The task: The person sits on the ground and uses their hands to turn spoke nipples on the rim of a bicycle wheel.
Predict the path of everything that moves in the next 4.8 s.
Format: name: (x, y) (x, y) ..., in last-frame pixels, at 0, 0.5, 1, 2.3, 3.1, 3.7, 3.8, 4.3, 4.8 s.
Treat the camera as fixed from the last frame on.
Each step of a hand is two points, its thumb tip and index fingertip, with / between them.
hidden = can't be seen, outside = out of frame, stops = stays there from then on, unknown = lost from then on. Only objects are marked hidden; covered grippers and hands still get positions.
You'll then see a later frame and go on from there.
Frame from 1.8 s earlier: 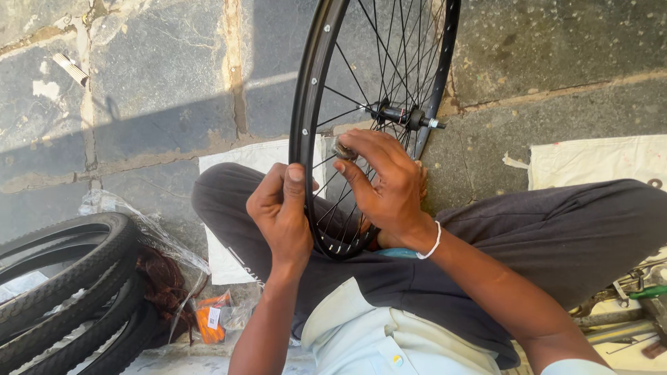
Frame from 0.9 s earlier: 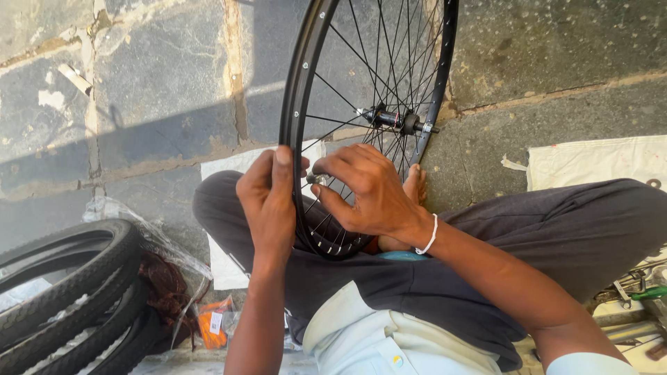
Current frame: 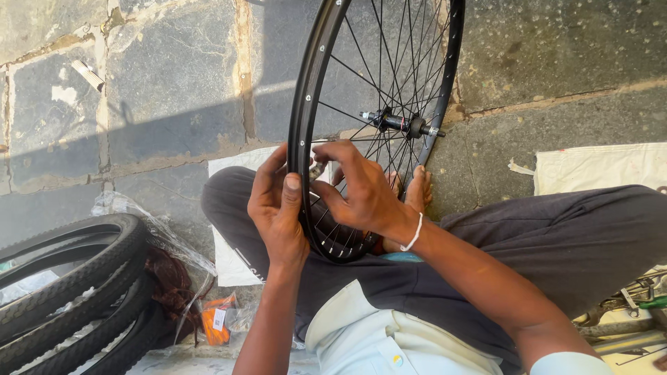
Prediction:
small round metal spoke wrench: (316, 169) (307, 162) (319, 169) (339, 153) (331, 162) (339, 174) (329, 182) (317, 180) (324, 176)
left hand: (291, 182)/(294, 164) (288, 167)/(297, 157) (295, 169)/(302, 159) (277, 172)/(298, 149) (295, 156)/(315, 157) (303, 186)/(314, 190) (299, 186)/(303, 183) (294, 186)/(304, 187) (296, 183)/(314, 179)
right hand: (313, 186)/(320, 161) (310, 178)/(320, 164) (311, 174)/(316, 157) (332, 169)/(333, 139) (321, 182)/(329, 161) (340, 188)/(343, 167) (331, 196)/(329, 175) (324, 196)/(316, 176) (328, 194)/(326, 168)

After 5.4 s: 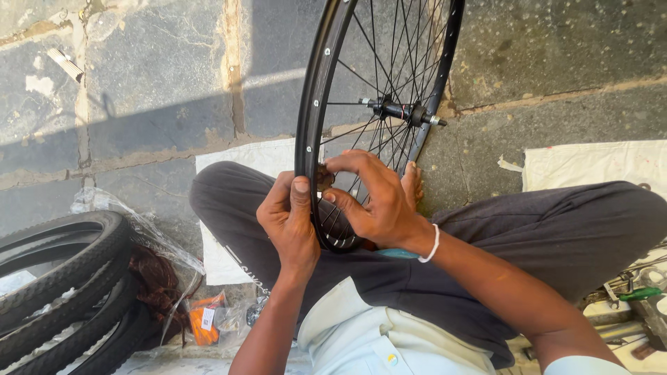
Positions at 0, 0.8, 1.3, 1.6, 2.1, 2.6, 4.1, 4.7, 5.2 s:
black spoked bicycle wheel: (396, 109) (389, 118) (377, 121) (381, 126) (385, 126) (384, 121) (387, 125) (383, 126) (373, 127)
small round metal spoke wrench: (324, 175) (365, 183) (386, 147) (387, 180) (369, 176) (351, 172) (365, 163) (370, 190) hidden
left hand: (297, 182)/(316, 182) (273, 211)/(330, 186) (365, 170)/(348, 156) (371, 199)/(341, 174) (367, 208)/(338, 183) (337, 167)/(323, 167) (324, 161)/(326, 186) (338, 191)/(329, 172) (332, 183)/(336, 162)
right hand: (324, 196)/(327, 165) (363, 189)/(361, 171) (388, 169)/(396, 148) (378, 193)/(367, 160) (353, 195)/(348, 167) (351, 181)/(350, 161) (356, 184)/(368, 159) (348, 187)/(356, 174) (349, 185)/(353, 177)

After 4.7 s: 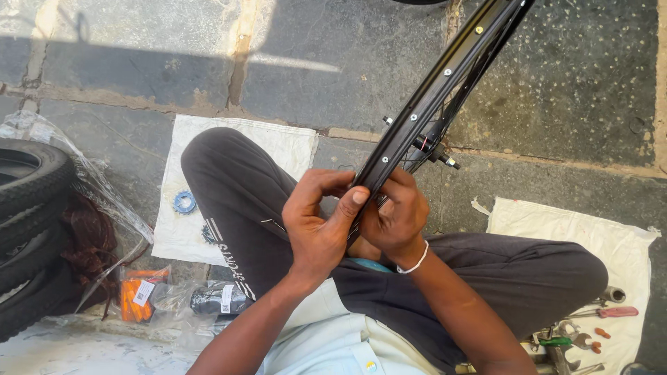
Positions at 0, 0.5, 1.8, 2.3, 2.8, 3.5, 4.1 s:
small round metal spoke wrench: (381, 198) hidden hidden hidden (381, 185) (364, 168) (391, 195)
left hand: (362, 191)/(352, 170) (359, 182)/(362, 162) (344, 176)/(361, 170) (356, 173)/(359, 160) (357, 177)/(351, 164) (366, 130)/(366, 140) (359, 198)/(349, 185)
right hand: (360, 189)/(374, 179) (361, 188)/(370, 181) (371, 189)/(381, 158) (351, 188)/(358, 175) (367, 169)/(375, 159) (361, 181)/(367, 163) (377, 208)/(370, 176)

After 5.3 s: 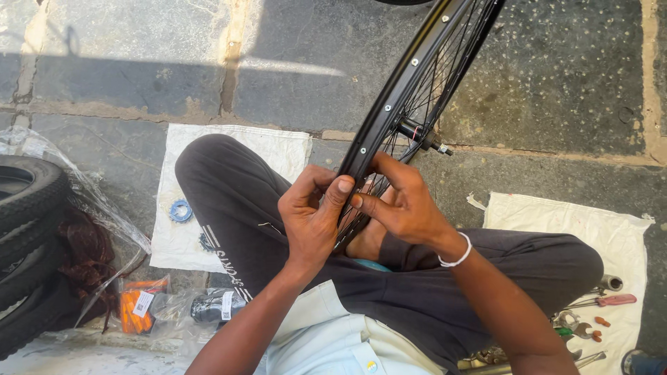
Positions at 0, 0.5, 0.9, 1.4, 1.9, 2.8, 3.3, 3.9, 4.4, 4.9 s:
small round metal spoke wrench: hidden (376, 181) (371, 184) (364, 187) (350, 187) (332, 170) (344, 153) (340, 177) (343, 167) (337, 165)
left hand: (348, 181)/(348, 181) (328, 180)/(348, 174) (346, 181)/(345, 170) (340, 185)/(338, 179) (343, 158)/(346, 164) (314, 166)/(316, 169) (327, 122)/(329, 154) (321, 174)/(323, 175) (316, 161)/(321, 164) (313, 167)/(310, 171)
right hand: (357, 199)/(358, 172) (363, 191)/(371, 163) (356, 194)/(363, 183) (346, 185)/(352, 158) (350, 195)/(348, 177) (324, 189)/(329, 151) (342, 167)/(348, 150) (338, 198)/(326, 163) (338, 179)/(344, 156) (328, 176)/(335, 142)

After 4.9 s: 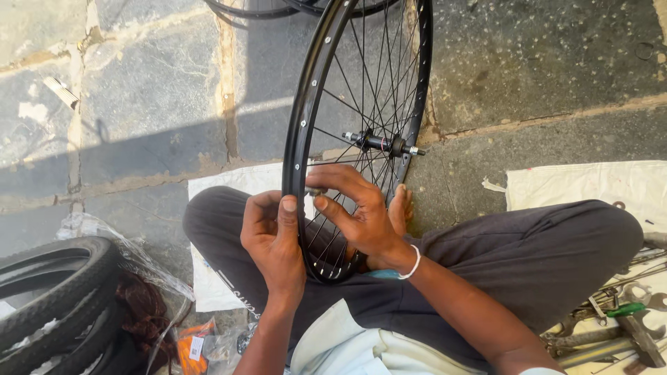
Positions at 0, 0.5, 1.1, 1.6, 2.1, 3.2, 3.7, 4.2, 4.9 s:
small round metal spoke wrench: (316, 190) (318, 198) (330, 194) (347, 191) hidden (327, 206) (330, 201) (335, 194) (328, 204)
left hand: (290, 198)/(291, 202) (297, 202)/(304, 189) (305, 196)/(311, 181) (262, 213)/(308, 176) (317, 195)/(316, 189) (307, 203)/(313, 205) (304, 201)/(309, 199) (307, 205)/(309, 219) (306, 210)/(306, 203)
right hand: (311, 202)/(308, 170) (317, 209)/(324, 198) (320, 190)/(323, 176) (343, 199)/(349, 172) (332, 197)/(330, 173) (325, 227)/(311, 195) (332, 214)/(326, 190) (331, 206)/(331, 181) (325, 217)/(318, 195)

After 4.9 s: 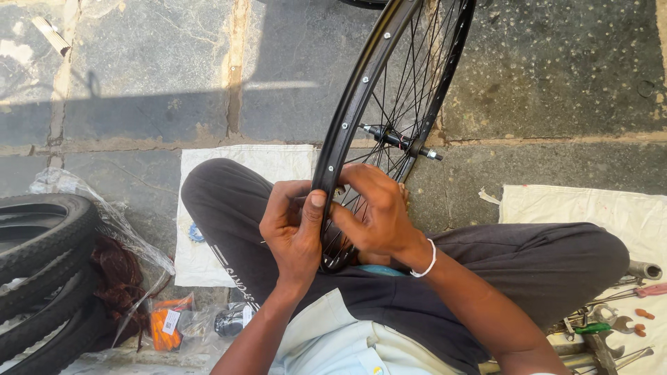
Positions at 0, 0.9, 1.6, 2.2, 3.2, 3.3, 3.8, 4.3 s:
small round metal spoke wrench: (340, 192) (357, 170) (343, 181) (330, 190) (342, 183) (343, 182) (349, 179) (344, 194)
left hand: (320, 194)/(318, 188) (318, 184)/(319, 199) (314, 187)/(318, 187) (310, 192)/(309, 193) (320, 181)/(326, 167) (322, 180)/(329, 162) (316, 151)/(330, 161) (325, 187)/(328, 189)
right hand: (335, 204)/(332, 181) (349, 188)/(358, 163) (343, 193)/(344, 173) (328, 217)/(319, 171) (327, 195)/(338, 187) (332, 181)/(345, 171) (345, 192)/(357, 176) (342, 212)/(330, 179)

